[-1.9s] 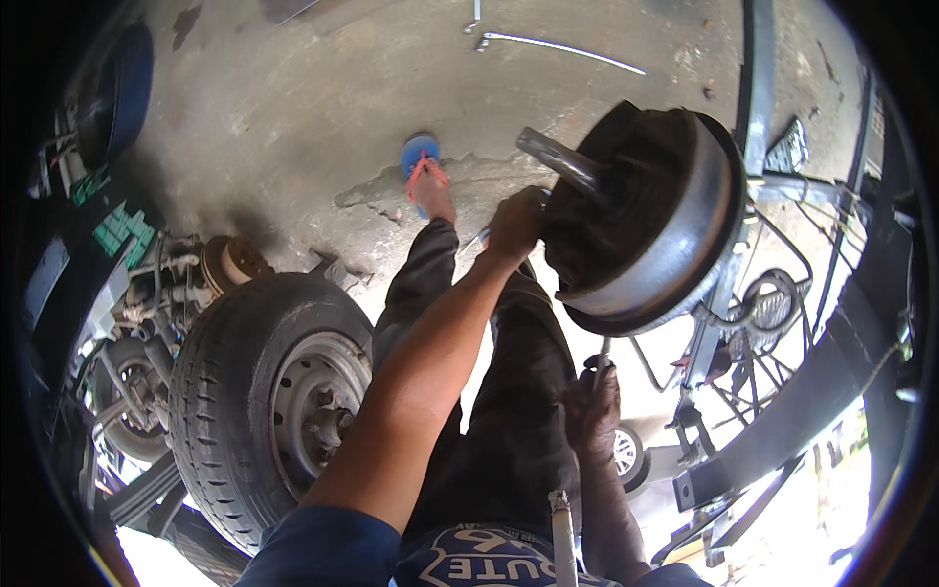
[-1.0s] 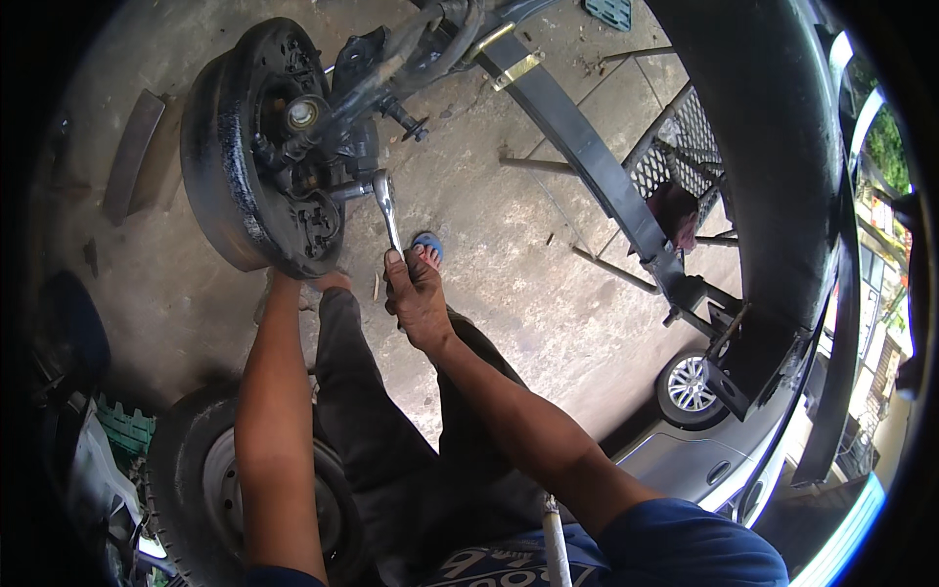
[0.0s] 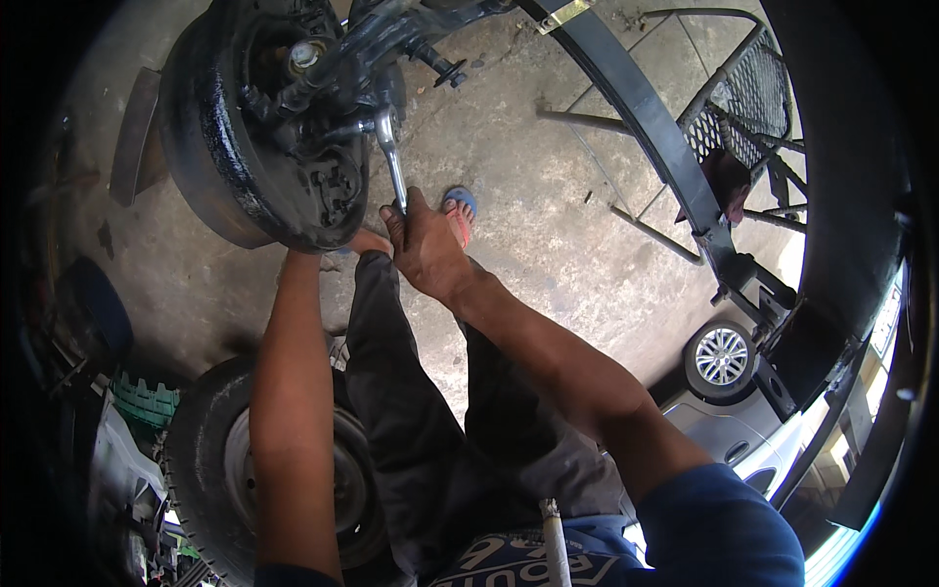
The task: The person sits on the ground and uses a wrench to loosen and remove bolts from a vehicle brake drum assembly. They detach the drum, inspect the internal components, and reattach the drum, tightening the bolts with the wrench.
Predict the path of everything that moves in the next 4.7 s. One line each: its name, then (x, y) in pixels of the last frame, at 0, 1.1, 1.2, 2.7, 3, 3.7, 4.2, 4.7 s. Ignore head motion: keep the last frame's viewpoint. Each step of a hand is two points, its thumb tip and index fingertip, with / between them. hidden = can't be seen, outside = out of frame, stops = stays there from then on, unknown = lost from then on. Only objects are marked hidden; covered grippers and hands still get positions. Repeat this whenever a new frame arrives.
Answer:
chrome ratchet wrench with socket: (393, 169) (397, 170) (400, 170) (393, 162) (389, 162) (400, 143) (458, 145) (374, 114)
small open-end wrench: hidden hidden hidden hidden (288, 281) (352, 320) (319, 303) (307, 313)
left hand: (328, 178)/(317, 171) (331, 180)/(319, 171) (331, 180)/(319, 171) (281, 213)/(288, 206) (287, 278)/(306, 280) (360, 332)/(370, 327) (323, 313)/(333, 306) (312, 326)/(321, 316)
right hand: (389, 212)/(404, 210) (397, 212)/(407, 192) (398, 217)/(409, 198) (395, 192)/(396, 182) (382, 182)/(390, 177) (388, 151)/(399, 150) (431, 157)/(440, 146) (371, 128)/(386, 115)

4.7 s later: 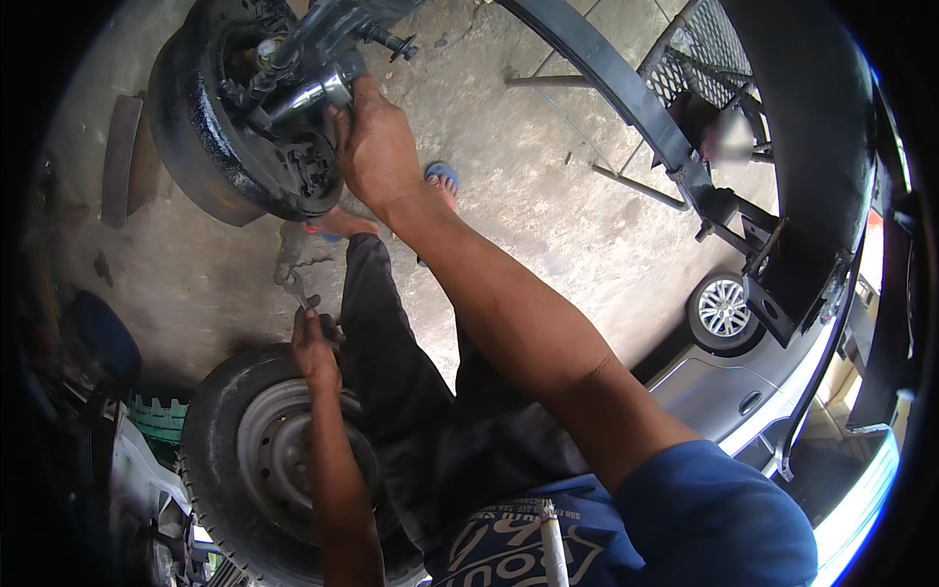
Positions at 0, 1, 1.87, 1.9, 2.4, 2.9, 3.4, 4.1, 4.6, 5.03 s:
chrome ratchet wrench with socket: (339, 97) (349, 138) hidden hidden hidden hidden hidden (441, 101) (419, 77) (422, 92)
small open-end wrench: (302, 296) (327, 299) (282, 208) (282, 207) (274, 202) (279, 192) hidden hidden hidden hidden
left hand: (308, 308)/(316, 299) (332, 313)/(340, 305) (283, 201)/(280, 174) (283, 200)/(278, 172) (273, 191)/(270, 164) (285, 199)/(258, 138) (293, 216)/(271, 143) (295, 205)/(273, 139) (293, 198)/(281, 143) (297, 201)/(294, 151)
right hand: (337, 109)/(350, 96) (325, 129)/(352, 99) (413, 121)/(399, 92) (410, 122)/(405, 93) (410, 126)/(412, 124) (410, 125)/(411, 131) (411, 143)/(410, 120) (405, 101)/(411, 90) (382, 104)/(386, 90) (384, 98)/(395, 87)

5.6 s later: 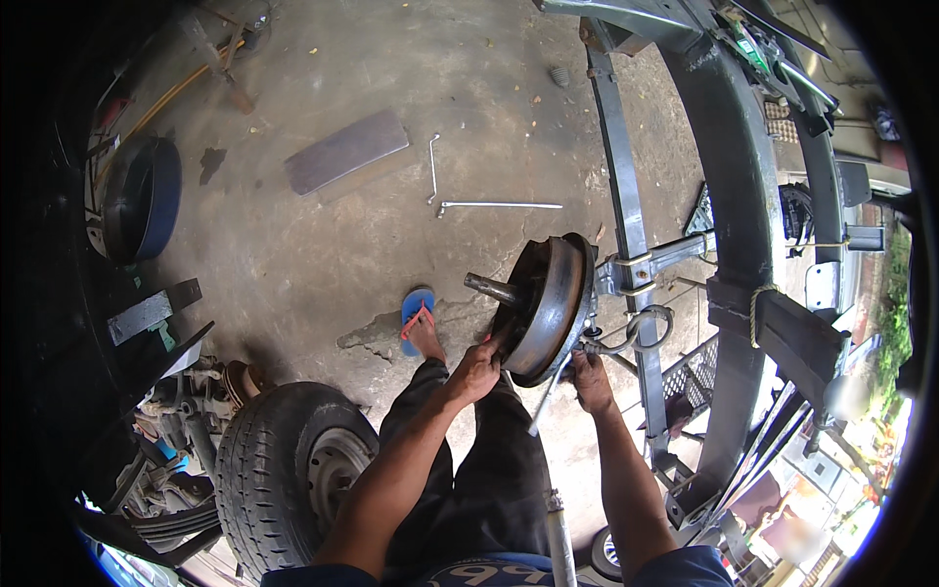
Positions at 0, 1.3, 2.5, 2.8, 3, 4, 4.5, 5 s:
chrome ratchet wrench with socket: (553, 384) (535, 386) (584, 351) (554, 388) (557, 389) (576, 395) (558, 402) (566, 392)
left hand: (494, 356)/(508, 325) (480, 353)/(495, 335) (506, 349)/(520, 319) (502, 355)/(519, 323) (494, 358)/(517, 324) (505, 352)/(523, 324) (508, 350)/(524, 322) (513, 346)/(525, 319)
right hand: (572, 349)/(563, 346) (550, 346)/(549, 341) (576, 344)/(572, 332) (582, 347)/(563, 337) (571, 344)/(577, 334) (578, 344)/(563, 354) (579, 349)/(566, 350) (570, 355)/(580, 339)

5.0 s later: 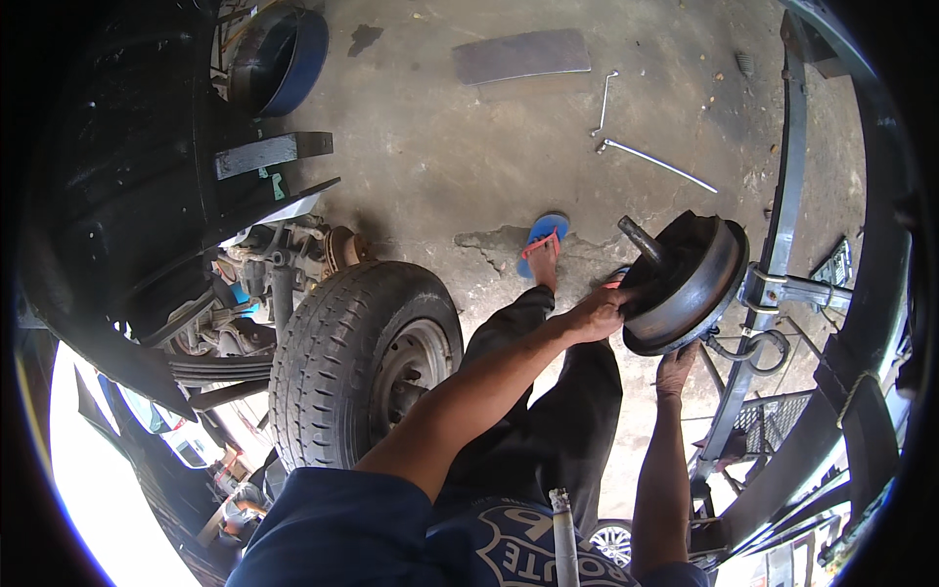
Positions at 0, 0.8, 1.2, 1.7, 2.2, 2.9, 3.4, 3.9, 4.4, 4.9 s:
chrome ratchet wrench with socket: (663, 376) (697, 361) (682, 367) (665, 374) hidden hidden hidden hidden hidden hidden
left hand: (637, 307)/(658, 286) (599, 312)/(634, 291) (609, 307)/(640, 291) (602, 316)/(635, 291) (621, 303)/(641, 282) (632, 294)/(639, 285) (630, 294)/(630, 282) (630, 263)/(629, 265) (632, 273)/(627, 273) (648, 276)/(647, 276)
right hand: (677, 341)/(691, 330) (699, 376)/(674, 368) (629, 337)/(636, 328) (647, 392)/(644, 383) (633, 336)/(641, 325) (646, 350)/(650, 337) (646, 357)/(646, 345) (648, 353)/(654, 342) (644, 357)/(647, 345) (651, 362)/(654, 351)

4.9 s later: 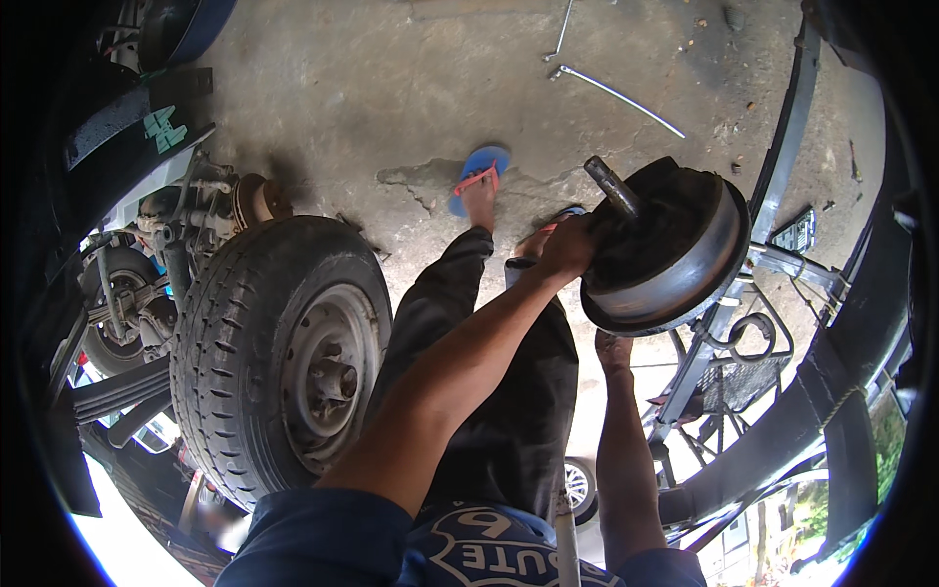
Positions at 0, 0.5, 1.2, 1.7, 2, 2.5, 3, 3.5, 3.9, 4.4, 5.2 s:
chrome ratchet wrench with socket: hidden (650, 361) (625, 351) (630, 354) (634, 356) hidden hidden hidden (632, 367) (616, 344) (624, 351)
left hand: (612, 228)/(609, 226) (605, 229)/(604, 224) (605, 232)/(606, 222) (600, 234)/(600, 226) (598, 231)/(597, 221) (606, 234)/(605, 226) (605, 235)/(603, 226) (609, 233)/(606, 222) (602, 232)/(599, 220) (606, 235)/(598, 220) (600, 226)/(591, 217)
right hand: (605, 317)/(608, 304) (640, 379)/(634, 388) (609, 358)/(603, 367) (595, 304)/(583, 294) (612, 366)/(604, 379) (596, 316)/(593, 310) (573, 299)/(574, 285) (585, 328)/(588, 309) (611, 386)/(594, 392) (610, 347)/(601, 344) (591, 347)/(583, 358)

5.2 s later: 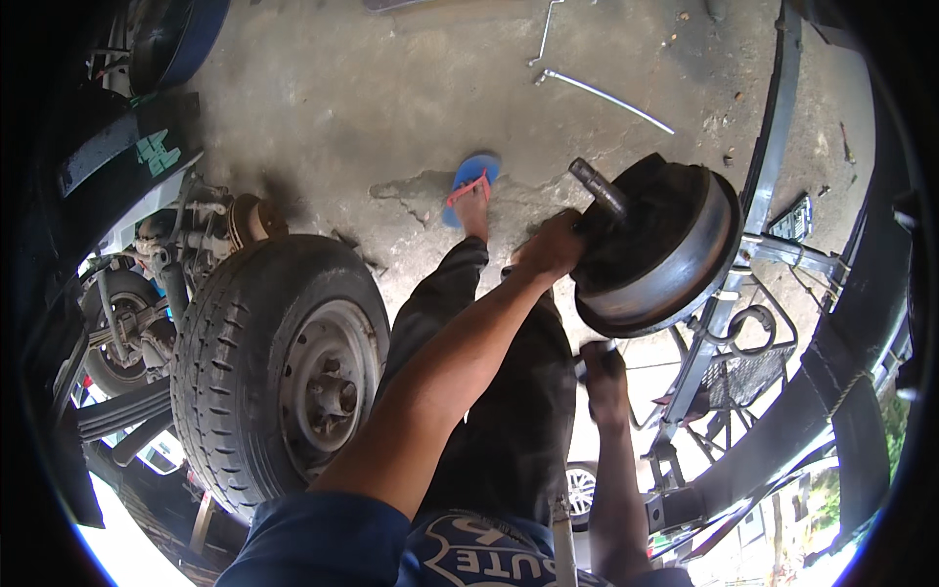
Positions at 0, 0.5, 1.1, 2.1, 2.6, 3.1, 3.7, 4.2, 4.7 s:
right hand: (589, 350)/(582, 362) (603, 379)/(593, 387) (609, 380)/(598, 387) (583, 350)/(582, 350) (590, 308)/(585, 312) (583, 304)/(581, 300) (584, 324)/(581, 317) (589, 308)/(584, 301) (586, 311)/(583, 300)

